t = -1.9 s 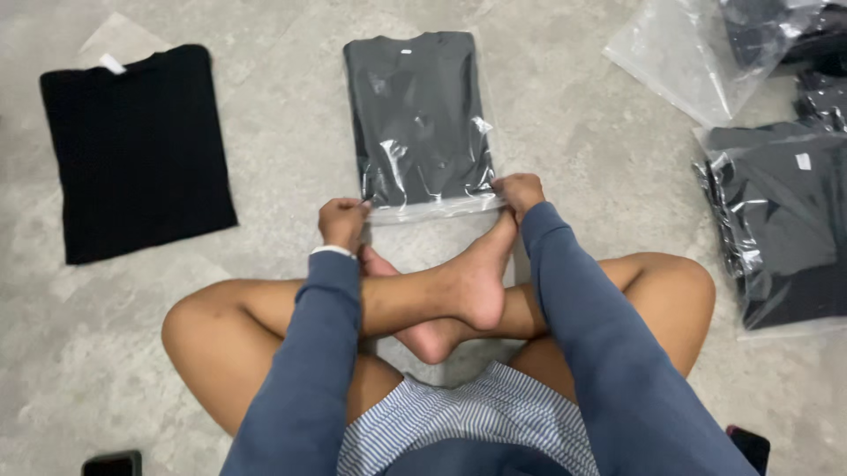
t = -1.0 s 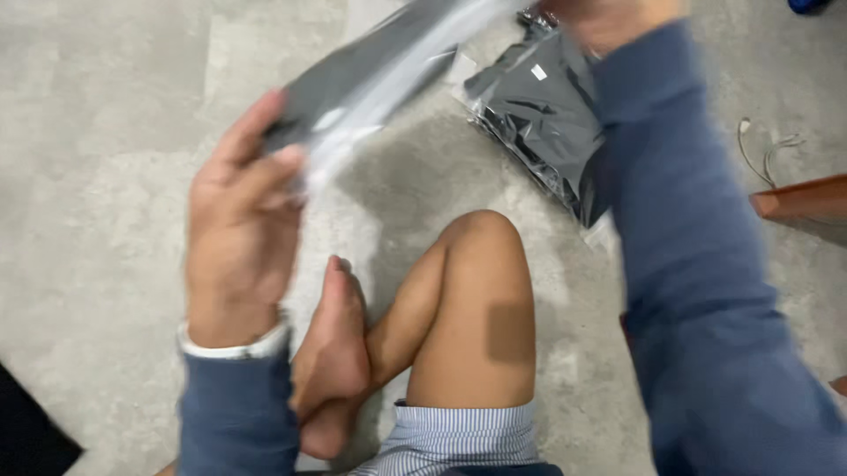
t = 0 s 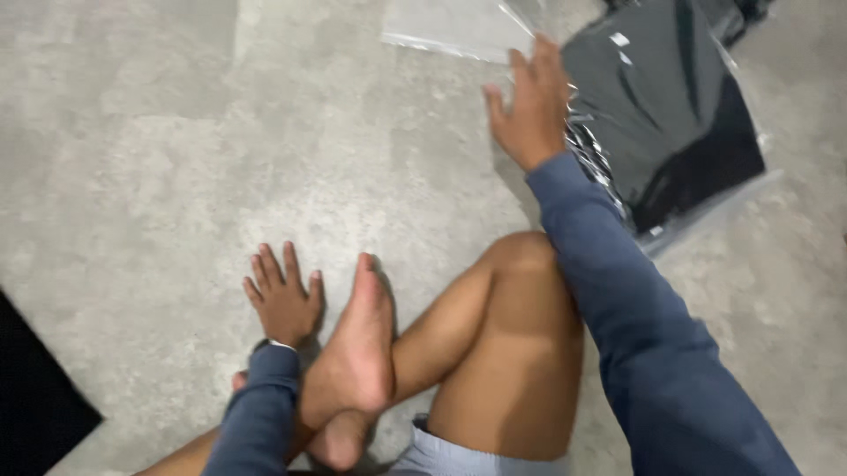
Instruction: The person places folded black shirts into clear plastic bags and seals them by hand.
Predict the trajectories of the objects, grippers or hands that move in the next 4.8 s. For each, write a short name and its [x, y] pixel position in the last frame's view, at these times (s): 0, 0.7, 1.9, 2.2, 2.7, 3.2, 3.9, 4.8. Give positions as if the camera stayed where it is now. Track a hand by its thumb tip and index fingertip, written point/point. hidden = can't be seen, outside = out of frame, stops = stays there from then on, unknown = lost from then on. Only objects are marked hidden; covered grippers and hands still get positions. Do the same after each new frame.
clear plastic zip bag: [457, 26] [346, 80] [114, 264] [114, 264] [114, 264] [114, 264] [178, 226] [145, 262]
folded black T-shirt: [37, 397] [37, 397] [59, 342] [144, 360] [147, 356] [290, 247] [439, 294] [404, 260]
left hand: [320, 282]/[289, 251] [324, 280]/[293, 250] outside outside outside/[8, 468] outside/[200, 379] [272, 299]/[272, 295] [244, 290]/[241, 293]
right hand: [498, 94]/[515, 61] [306, 177]/[304, 157] [93, 447]/[59, 434] [125, 395]/[139, 382] [63, 416]/[76, 368] [207, 371]/[214, 320] [392, 330]/[406, 268] [337, 312]/[344, 274]

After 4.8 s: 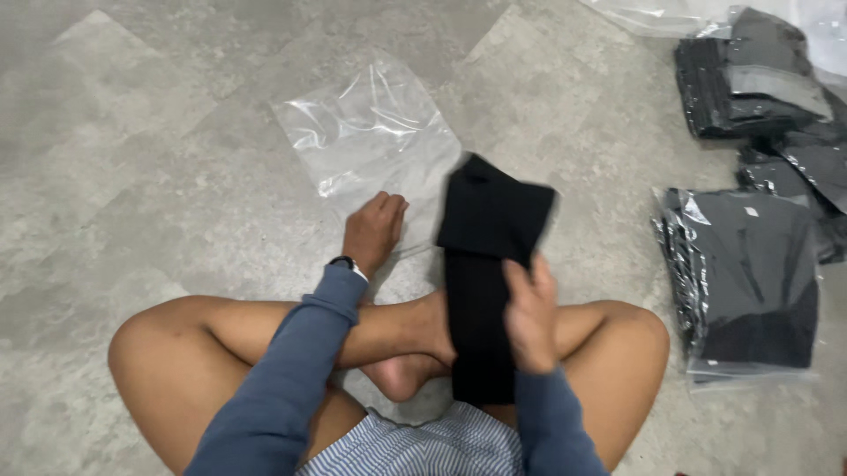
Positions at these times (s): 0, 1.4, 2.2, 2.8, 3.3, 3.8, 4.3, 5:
clear plastic zip bag: [371, 148] [396, 197] [390, 147] [394, 164] [397, 159] [395, 170] [392, 169] [395, 161]
folded black T-shirt: [487, 275] [430, 244] [391, 166] [394, 179] [393, 176] [399, 194] [391, 185] [393, 179]
left hand: [407, 214]/[399, 215] [389, 220]/[345, 196] [317, 182]/[315, 193] [414, 282]/[411, 251] [392, 257]/[394, 229] [368, 265]/[356, 249] [387, 246]/[386, 229] [392, 198]/[382, 170]
right hand: [501, 267]/[511, 246] [459, 219]/[446, 212] [396, 128]/[429, 136] [429, 209]/[440, 212] [423, 256]/[433, 230] [423, 260]/[442, 247] [386, 272]/[376, 254] [372, 239]/[356, 235]

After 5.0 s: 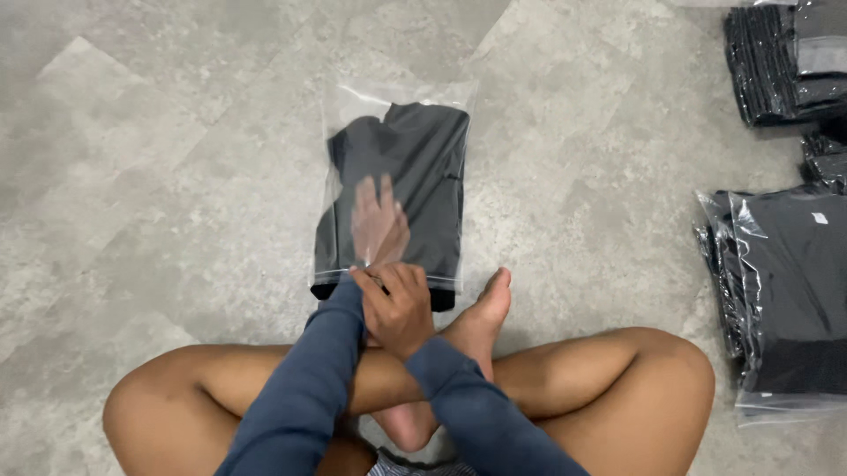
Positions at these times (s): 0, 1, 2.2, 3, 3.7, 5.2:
folded black T-shirt: [394, 202] [398, 198] [393, 179] [394, 173] [395, 168] [401, 185]
left hand: [399, 215]/[385, 185] [394, 152]/[360, 125] [417, 259]/[366, 207] [417, 284]/[380, 228] [411, 277]/[365, 230] [388, 303]/[358, 256]
right hand: [369, 285]/[352, 279] [381, 273]/[364, 265] [449, 266]/[474, 244] [470, 270]/[473, 259] [475, 262]/[481, 254] [413, 306]/[410, 292]

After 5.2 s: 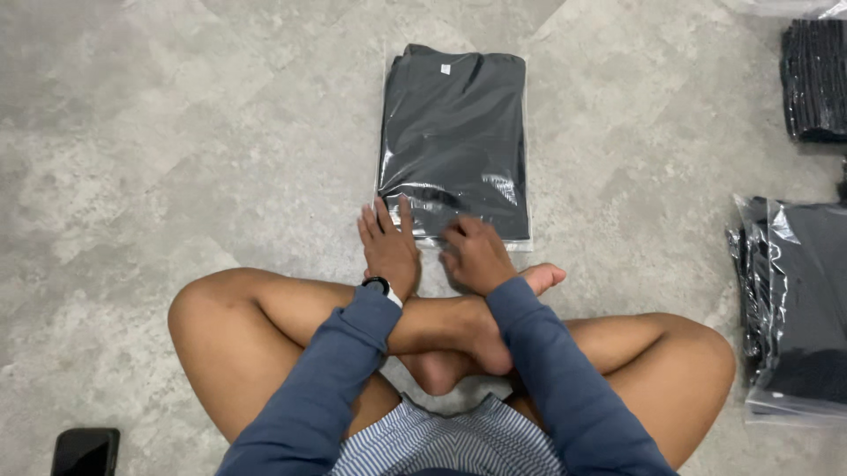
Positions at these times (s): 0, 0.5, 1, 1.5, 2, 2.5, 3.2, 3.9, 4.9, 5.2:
clear plastic zip bag: [454, 145] [457, 137] [459, 135] [452, 128] [450, 128] [450, 128] [444, 141] [443, 139] [445, 124] [443, 122]
folded black T-shirt: [454, 143] [457, 137] [459, 133] [454, 127] [452, 126] [452, 124] [447, 137] [444, 135] [446, 119] [444, 118]
left hand: [423, 256]/[403, 206] [454, 251]/[450, 211] [445, 102]/[422, 76] [443, 84]/[416, 75] [455, 76]/[406, 61] [444, 82]/[417, 49] [448, 120]/[434, 85] [479, 218]/[457, 166] [449, 208]/[430, 161] [447, 215]/[413, 162]
right hand: [447, 261]/[446, 247] [438, 216]/[434, 209] [438, 211]/[429, 205] [440, 199]/[424, 204] [440, 207]/[424, 204] [439, 201]/[417, 196] [474, 223]/[493, 205] [498, 237]/[506, 232] [497, 232]/[504, 225] [497, 228]/[505, 221]

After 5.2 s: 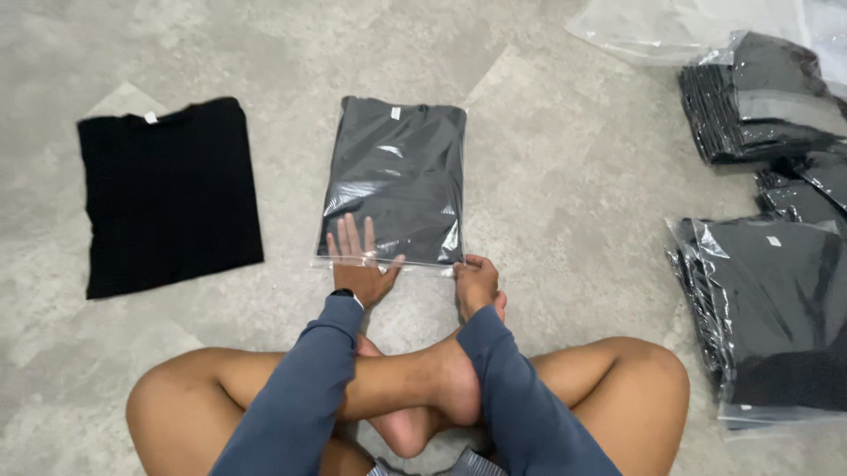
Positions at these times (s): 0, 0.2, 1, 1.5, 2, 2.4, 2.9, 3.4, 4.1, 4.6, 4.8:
clear plastic zip bag: [393, 184] [394, 190] [399, 186] [398, 187] [398, 180] [401, 180] [405, 169] [407, 158] [401, 163] [410, 175] [407, 178]
folded black T-shirt: [393, 180] [394, 186] [399, 183] [397, 183] [397, 177] [400, 175] [405, 166] [407, 156] [401, 159] [411, 170] [408, 173]
left hand: [407, 267]/[369, 222] [400, 272]/[369, 234] [340, 270]/[337, 271] [344, 276]/[339, 269] [383, 292]/[382, 268] [408, 281]/[395, 239] [415, 188]/[388, 166] [408, 135]/[375, 109] [443, 189]/[415, 156] [420, 254]/[419, 221] [397, 272]/[390, 236]
right hand: [458, 272]/[465, 264] [461, 270]/[464, 263] [423, 283]/[420, 279] [412, 284]/[416, 272] [379, 263]/[376, 257] [375, 261]/[373, 259] [379, 245]/[376, 247] [388, 218]/[374, 232] [374, 230]/[369, 237] [403, 243]/[407, 220] [393, 269]/[392, 248]

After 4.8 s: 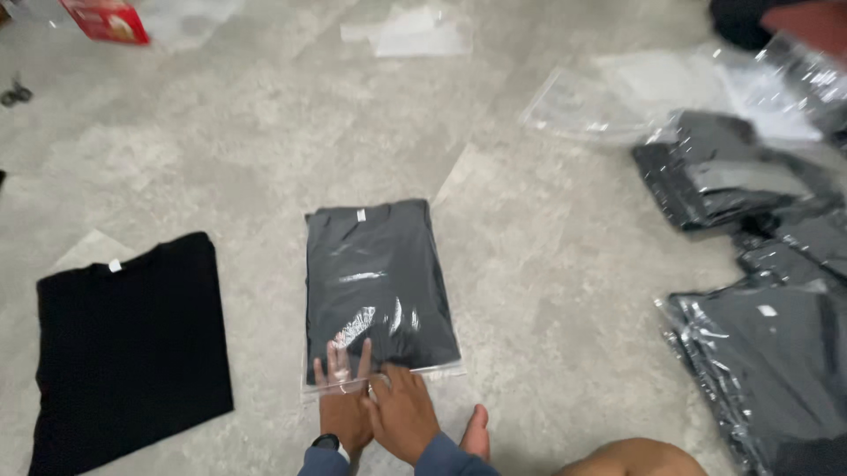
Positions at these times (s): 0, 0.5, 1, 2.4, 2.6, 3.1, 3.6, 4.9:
clear plastic zip bag: [379, 296] [387, 307] [384, 310] [388, 314] [389, 309] [385, 315] [387, 319] [383, 309]
folded black T-shirt: [379, 291] [387, 301] [384, 305] [387, 309] [388, 305] [384, 310] [387, 315] [382, 304]
left hand: [378, 398]/[367, 358] [402, 432]/[376, 389] [390, 448]/[370, 417] [370, 416]/[370, 408] [349, 416]/[352, 407] [340, 428]/[339, 426] [342, 416]/[344, 422] [347, 403]/[349, 414]
right hand: [370, 404]/[368, 378] [399, 422]/[398, 388] [386, 424]/[386, 413] [378, 418]/[385, 413] [386, 408]/[390, 412] [381, 420]/[384, 417] [397, 396]/[390, 409] [364, 399]/[364, 409]

